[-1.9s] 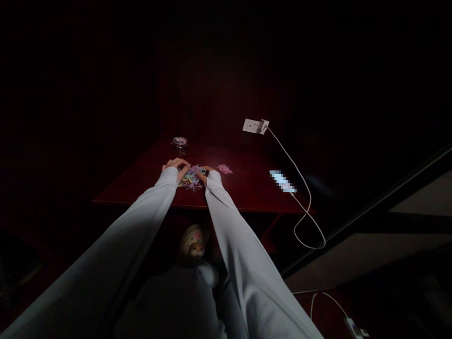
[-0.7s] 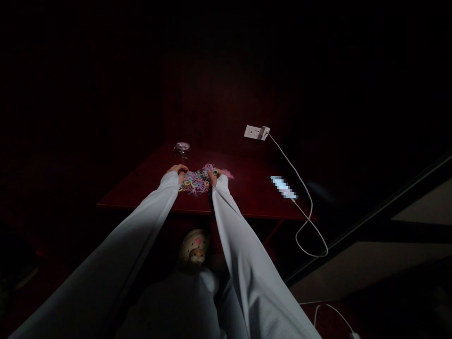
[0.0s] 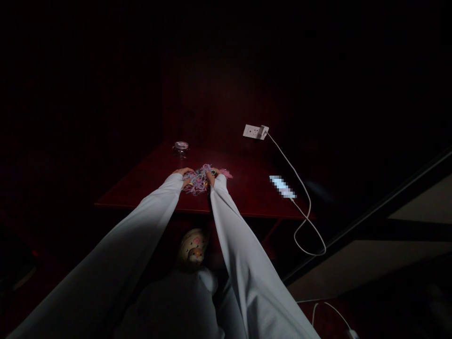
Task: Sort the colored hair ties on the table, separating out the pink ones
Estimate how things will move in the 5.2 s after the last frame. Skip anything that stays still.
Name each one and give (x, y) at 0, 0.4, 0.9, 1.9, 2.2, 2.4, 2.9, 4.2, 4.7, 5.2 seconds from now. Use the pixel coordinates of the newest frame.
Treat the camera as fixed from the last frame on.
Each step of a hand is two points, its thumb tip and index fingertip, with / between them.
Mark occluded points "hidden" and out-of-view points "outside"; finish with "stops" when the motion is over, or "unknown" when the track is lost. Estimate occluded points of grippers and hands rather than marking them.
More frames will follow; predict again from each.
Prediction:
left hand: (190, 180)/(194, 174) (191, 174)/(190, 171) (194, 170)/(189, 167) (195, 175)/(192, 170) (198, 176)/(193, 173) (198, 176)/(193, 173) (195, 176)/(193, 173) stops
right hand: (204, 168)/(207, 172) (202, 172)/(204, 173) (194, 180)/(197, 174) (200, 172)/(199, 173) (198, 171)/(197, 174) (199, 171)/(198, 174) (202, 169)/(202, 174) (198, 170)/(197, 175) (196, 170)/(196, 175) (192, 172)/(194, 175)

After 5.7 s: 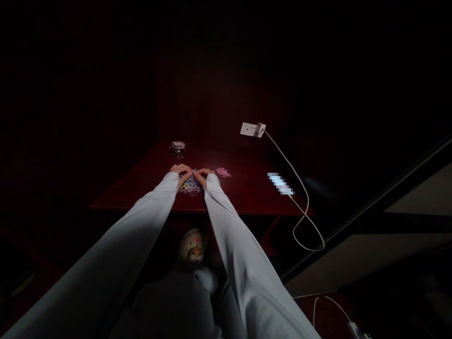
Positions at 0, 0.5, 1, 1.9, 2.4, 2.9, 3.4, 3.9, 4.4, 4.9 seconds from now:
right hand: (190, 169)/(193, 176) (192, 168)/(194, 176) (193, 167)/(195, 177) (196, 169)/(197, 176) (198, 169)/(199, 175) (200, 168)/(201, 175) (197, 171)/(197, 174) (191, 170)/(193, 175) (195, 172)/(195, 176) (195, 172)/(196, 176)

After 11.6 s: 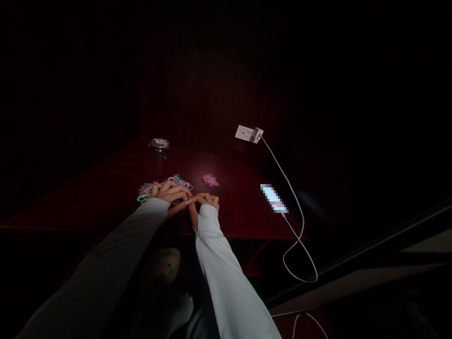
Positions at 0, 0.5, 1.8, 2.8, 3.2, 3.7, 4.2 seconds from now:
bunch of multicolored hair ties: (165, 189) (165, 189) (165, 189) (165, 189) (173, 191) (175, 192) (177, 191)
left hand: (188, 199)/(187, 204) (187, 197)/(187, 201) (184, 199)/(184, 204) (167, 183)/(167, 187) (170, 200)/(165, 177) (174, 197)/(178, 180) (177, 196)/(182, 182)
right hand: (191, 200)/(186, 204) (193, 196)/(187, 202) (190, 198)/(186, 204) (198, 187)/(194, 191) (194, 187)/(192, 193) (188, 191)/(187, 193) (190, 186)/(188, 190)

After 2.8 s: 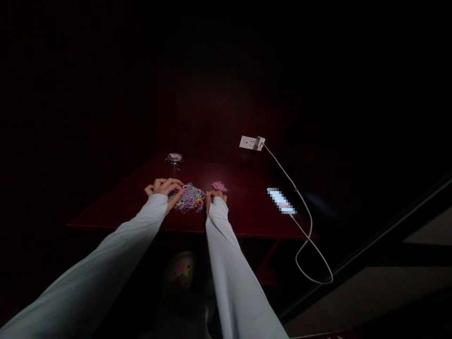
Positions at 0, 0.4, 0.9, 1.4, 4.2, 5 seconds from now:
left hand: (182, 189)/(182, 193) (184, 205)/(179, 186) (187, 203)/(190, 187) (190, 201)/(193, 189) (180, 181)/(183, 179) (192, 199)/(188, 196)
right hand: (207, 193)/(204, 197) (204, 193)/(202, 199) (199, 197)/(198, 199) (201, 192)/(199, 196) unknown

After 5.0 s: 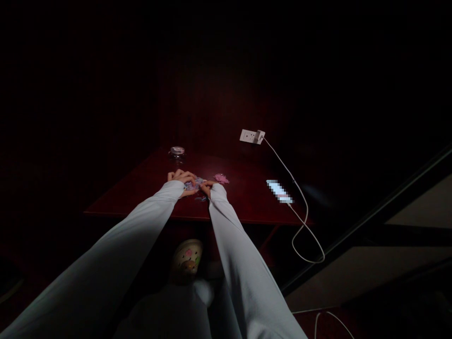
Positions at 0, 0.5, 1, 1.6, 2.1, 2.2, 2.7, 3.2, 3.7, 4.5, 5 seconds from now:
left hand: (196, 190)/(192, 187) (195, 183)/(192, 186) (192, 179)/(192, 182) (193, 179)/(193, 180) (193, 180)/(193, 181) (193, 180)/(193, 181) (197, 183)/(195, 185) (197, 182)/(195, 184) (192, 178)/(192, 181) (197, 181)/(196, 184) (197, 183)/(195, 184)
right hand: (198, 184)/(199, 188) (198, 184)/(198, 187) (197, 187)/(197, 189) (196, 183)/(197, 189) (195, 189)/(197, 191) (195, 186)/(198, 190) (196, 180)/(199, 186) (198, 181)/(201, 186) (209, 177)/(208, 181) (197, 182)/(199, 187) (198, 183)/(201, 187)

